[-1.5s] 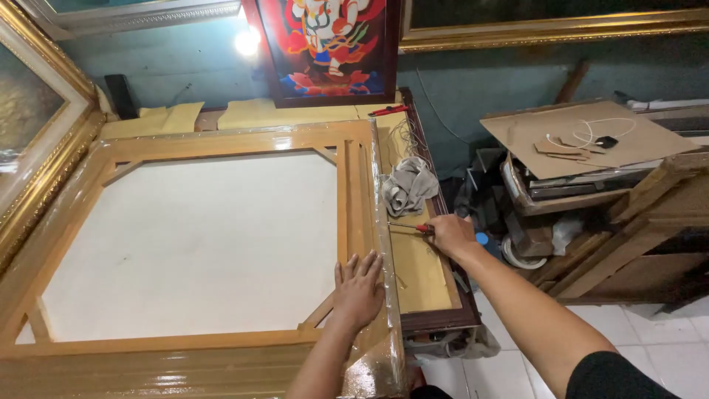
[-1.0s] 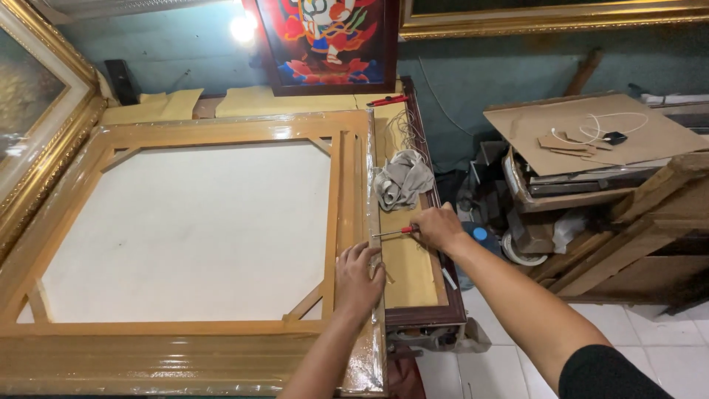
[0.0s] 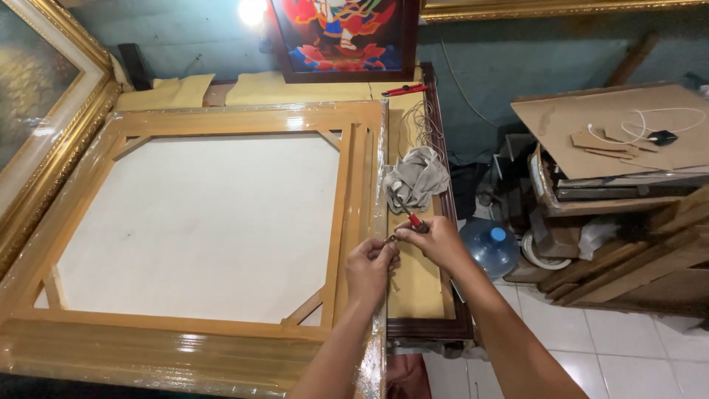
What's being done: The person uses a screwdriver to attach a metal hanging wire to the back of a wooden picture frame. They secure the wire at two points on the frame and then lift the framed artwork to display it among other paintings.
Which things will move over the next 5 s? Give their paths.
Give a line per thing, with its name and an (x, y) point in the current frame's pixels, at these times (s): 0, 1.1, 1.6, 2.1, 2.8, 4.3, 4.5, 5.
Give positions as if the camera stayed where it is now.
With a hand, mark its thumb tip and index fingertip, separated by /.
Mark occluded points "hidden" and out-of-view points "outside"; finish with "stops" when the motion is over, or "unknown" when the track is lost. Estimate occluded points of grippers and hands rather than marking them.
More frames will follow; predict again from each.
red-collared screwdriver: (414, 221) (387, 264) (374, 287) (267, 357) (202, 263) (283, 312) (179, 258) outside
small metal hanger with screw: (391, 239) (346, 277) (338, 299) (244, 374) (107, 343) (87, 269) (78, 256) (10, 269)
left hand: (396, 247)/(396, 245) (349, 282)/(343, 271) (339, 305)/(340, 297) (238, 373)/(238, 372) (105, 345)/(108, 342) (83, 271)/(88, 271) (72, 257)/(81, 257) (9, 273)/(10, 271)
right hand: (397, 233)/(398, 226) (354, 285)/(356, 276) (342, 307)/(342, 295) (246, 386)/(250, 361) (187, 280)/(204, 265) (283, 317)/(279, 309) (168, 276)/(184, 260) (0, 267)/(6, 253)

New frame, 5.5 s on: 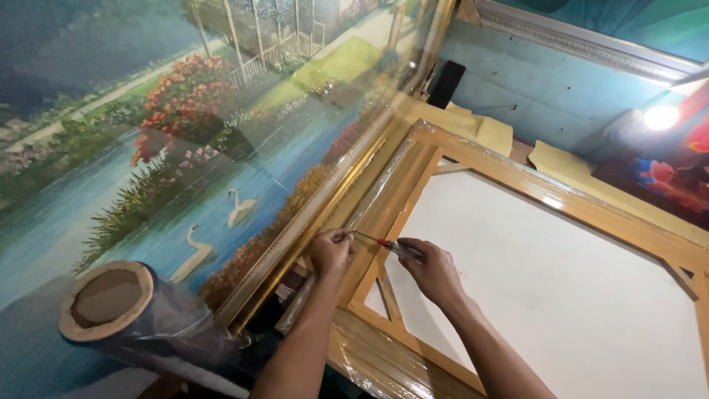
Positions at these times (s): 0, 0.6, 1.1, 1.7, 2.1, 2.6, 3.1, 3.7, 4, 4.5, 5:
red-collared screwdriver: (384, 243) (382, 244) (381, 247) (379, 232) (375, 221) (373, 213) (373, 216) (376, 214) (370, 212) (367, 212) (364, 213)
right hand: (402, 258)/(398, 242) (396, 258)/(394, 245) (395, 260)/(394, 248) (391, 241)/(385, 229) (382, 226)/(373, 219) (384, 216)/(372, 211) (379, 217)/(371, 212) (388, 213)/(380, 207) (366, 214)/(378, 204) (365, 201)/(369, 208) (368, 208)/(362, 207)

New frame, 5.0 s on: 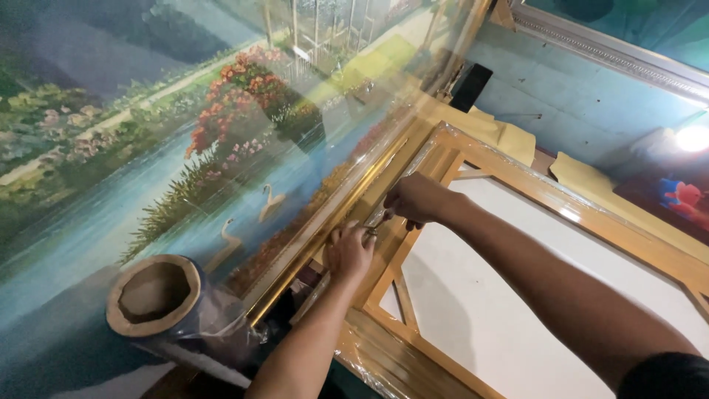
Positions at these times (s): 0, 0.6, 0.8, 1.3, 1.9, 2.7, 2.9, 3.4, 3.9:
red-collared screwdriver: (387, 217) (392, 212) (393, 212) (395, 216) (406, 222) (402, 223) stops
left hand: (373, 241)/(366, 232) (364, 230)/(361, 228) (360, 224)/(362, 227) (369, 234)/(374, 232) (366, 252)/(373, 236) stops
right hand: (392, 213)/(384, 210) (399, 205)/(386, 204) (399, 213)/(386, 211) (407, 207)/(395, 222) (428, 226)/(409, 219) (424, 226)/(404, 222) (423, 226)/(404, 221) (422, 226)/(404, 222) (414, 225)/(397, 223)

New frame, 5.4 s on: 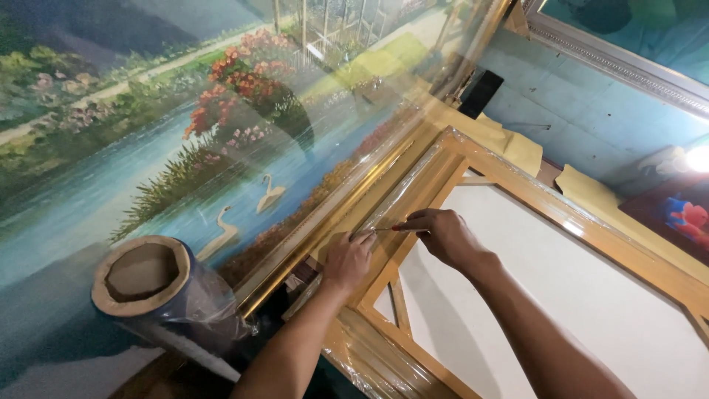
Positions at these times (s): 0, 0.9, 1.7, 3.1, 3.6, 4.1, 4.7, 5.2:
right hand: (417, 234)/(398, 227) (417, 235)/(397, 228) (395, 216)/(425, 239) (398, 229)/(398, 223) (398, 228)/(393, 222) (402, 225)/(400, 221) (390, 214)/(396, 224) (403, 214)/(401, 212)

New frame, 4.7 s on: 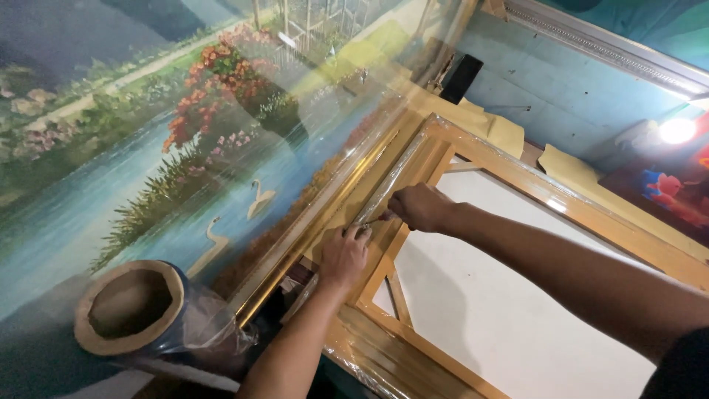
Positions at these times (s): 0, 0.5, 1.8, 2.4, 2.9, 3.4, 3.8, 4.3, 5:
right hand: (383, 207)/(389, 217) (396, 205)/(393, 204) (399, 207)/(398, 208) (384, 214)/(400, 193) (392, 212)/(393, 206) (391, 215)/(386, 216) (401, 223)/(392, 224) (409, 225)/(386, 203) (410, 219)/(383, 216)

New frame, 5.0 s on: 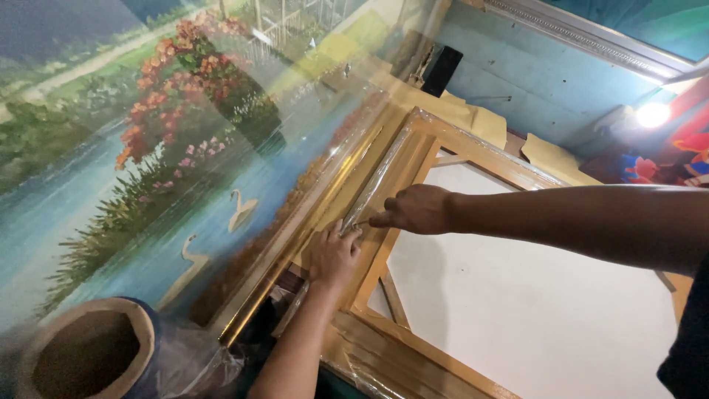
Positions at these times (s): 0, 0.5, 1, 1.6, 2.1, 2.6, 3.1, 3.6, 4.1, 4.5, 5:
red-collared screwdriver: (378, 219) (378, 217) (380, 214) (376, 212) (375, 215) (377, 217) (380, 215) (386, 208) (425, 241) (616, 371) outside
left hand: (351, 246)/(360, 233) (353, 245)/(362, 233) (351, 245)/(360, 230) (351, 244)/(361, 230) (353, 244)/(362, 229) (354, 246)/(361, 232) (351, 243)/(360, 229) (353, 243)/(359, 230) (349, 242)/(353, 222) (439, 268)/(437, 234) outside/(691, 391)
right hand: (399, 220)/(371, 219) (380, 225)/(378, 195) (378, 211)/(378, 217) (375, 209)/(379, 196) (374, 214)/(368, 212) (379, 217)/(372, 216) (393, 211)/(380, 218) (397, 215)/(378, 206) (442, 255)/(422, 259) outside/(598, 390) outside

